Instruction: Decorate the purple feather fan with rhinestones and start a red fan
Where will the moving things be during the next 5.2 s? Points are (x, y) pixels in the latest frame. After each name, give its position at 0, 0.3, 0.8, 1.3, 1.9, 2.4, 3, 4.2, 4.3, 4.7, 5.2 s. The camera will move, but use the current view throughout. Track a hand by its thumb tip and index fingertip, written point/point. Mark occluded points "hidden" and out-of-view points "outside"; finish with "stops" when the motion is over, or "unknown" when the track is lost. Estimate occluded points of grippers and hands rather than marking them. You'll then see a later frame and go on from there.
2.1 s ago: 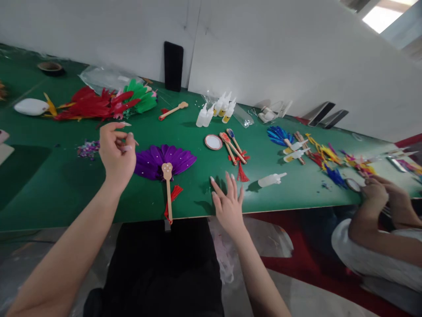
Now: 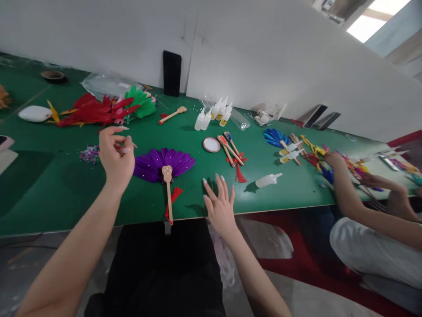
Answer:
right hand: (207, 195)/(206, 181) (208, 198)/(207, 181) (210, 196)/(215, 177) (209, 196)/(213, 178) (207, 197)/(209, 180) (211, 194)/(215, 177) (211, 195)/(214, 178) (210, 205)/(214, 185) (209, 205)/(213, 185) (212, 202)/(218, 181) (208, 199)/(212, 179)

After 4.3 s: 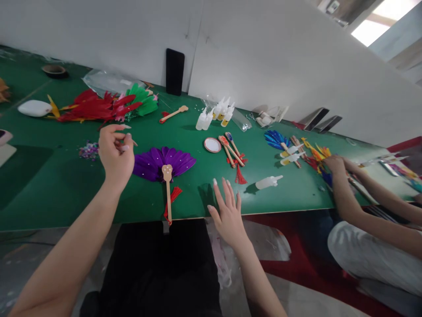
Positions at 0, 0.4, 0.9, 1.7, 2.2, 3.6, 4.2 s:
right hand: (208, 206)/(212, 185) (211, 203)/(217, 182) (207, 200)/(212, 179) (212, 193)/(213, 175) (209, 197)/(209, 178) (210, 199)/(208, 180) (205, 205)/(203, 186)

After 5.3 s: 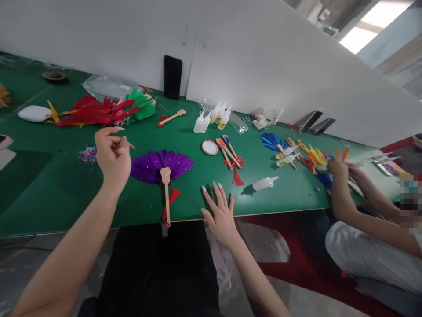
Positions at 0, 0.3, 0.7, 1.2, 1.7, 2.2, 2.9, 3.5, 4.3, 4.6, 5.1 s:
pink tweezers: (123, 151) (123, 150) (116, 148) (109, 184) (122, 183) (143, 155) (165, 102) (160, 105) (163, 108) stops
left hand: (126, 142)/(119, 131) (127, 142)/(120, 131) (121, 139)/(113, 128) (124, 163)/(115, 156) (120, 159)/(136, 152) (151, 126)/(171, 141) (170, 83)/(183, 86) (160, 73)/(179, 85) (161, 66)/(178, 86) (166, 68)/(182, 86) (156, 63)/(181, 84)
right hand: (206, 207)/(205, 189) (209, 202)/(210, 184) (209, 198)/(209, 180) (210, 197)/(210, 179) (227, 187)/(224, 170) (169, 175)/(170, 171) (206, 93)/(198, 107) (190, 100)/(187, 131) (212, 105)/(191, 128) (197, 111)/(192, 130) (201, 110)/(191, 132)

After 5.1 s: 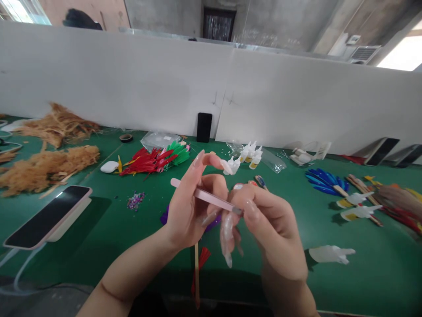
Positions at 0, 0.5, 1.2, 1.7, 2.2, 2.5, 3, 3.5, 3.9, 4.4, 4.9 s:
pink tweezers: (206, 196) (204, 204) hidden (202, 219) (197, 211) (195, 207) (197, 200) (191, 203) (192, 206) (180, 194) (178, 194)
left hand: (200, 154)/(221, 170) (188, 166)/(221, 168) (229, 214)/(227, 184) (235, 206)/(235, 177) (231, 187)/(219, 163) (225, 184)/(218, 164) (235, 178)/(228, 166) (224, 180)/(220, 164) (231, 201)/(218, 167) (216, 172)/(212, 165) (211, 166)/(212, 165)
right hand: (245, 204)/(235, 230) (257, 186)/(248, 219) (251, 200)/(246, 205) (243, 197)/(240, 203) (294, 190)/(281, 203) (255, 194)/(247, 197) (246, 197)/(240, 201) (286, 189)/(268, 196) (271, 193)/(268, 200) (246, 204)/(251, 206) (243, 198)/(240, 200)

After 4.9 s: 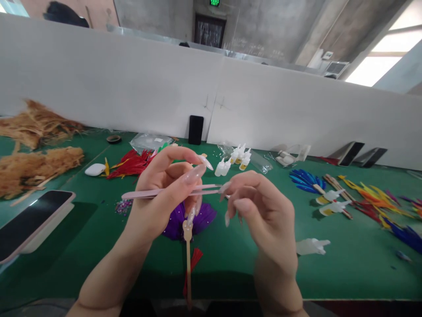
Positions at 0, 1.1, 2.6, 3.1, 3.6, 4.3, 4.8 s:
purple feather fan: (187, 225) (187, 225) (187, 225) (187, 225) (206, 245) (216, 215) (191, 213)
pink tweezers: (173, 192) (188, 195) (212, 184) (218, 184) stops
left hand: (203, 167)/(203, 166) (219, 182)/(216, 175) (216, 182)/(214, 182) (202, 203)/(203, 194) (189, 258)/(193, 235) (180, 236)/(168, 213) (174, 240)/(174, 227)
right hand: (232, 196)/(230, 198) (222, 201)/(225, 209) (283, 184)/(282, 190) (331, 170)/(324, 177) (304, 170)/(303, 175) (293, 164)/(282, 176) (231, 209)/(239, 199)

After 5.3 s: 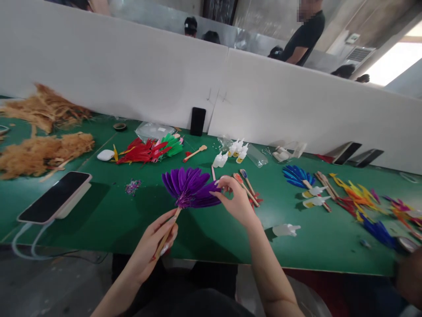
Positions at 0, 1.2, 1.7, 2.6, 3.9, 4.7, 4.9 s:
purple feather fan: (187, 195) (187, 193) (187, 193) (192, 186) stops
right hand: (213, 192)/(217, 187) (212, 180)/(214, 174) (218, 175)/(221, 163) (219, 175)/(222, 165) (219, 169)/(220, 161) (215, 167)/(216, 160) (215, 165)/(215, 158)

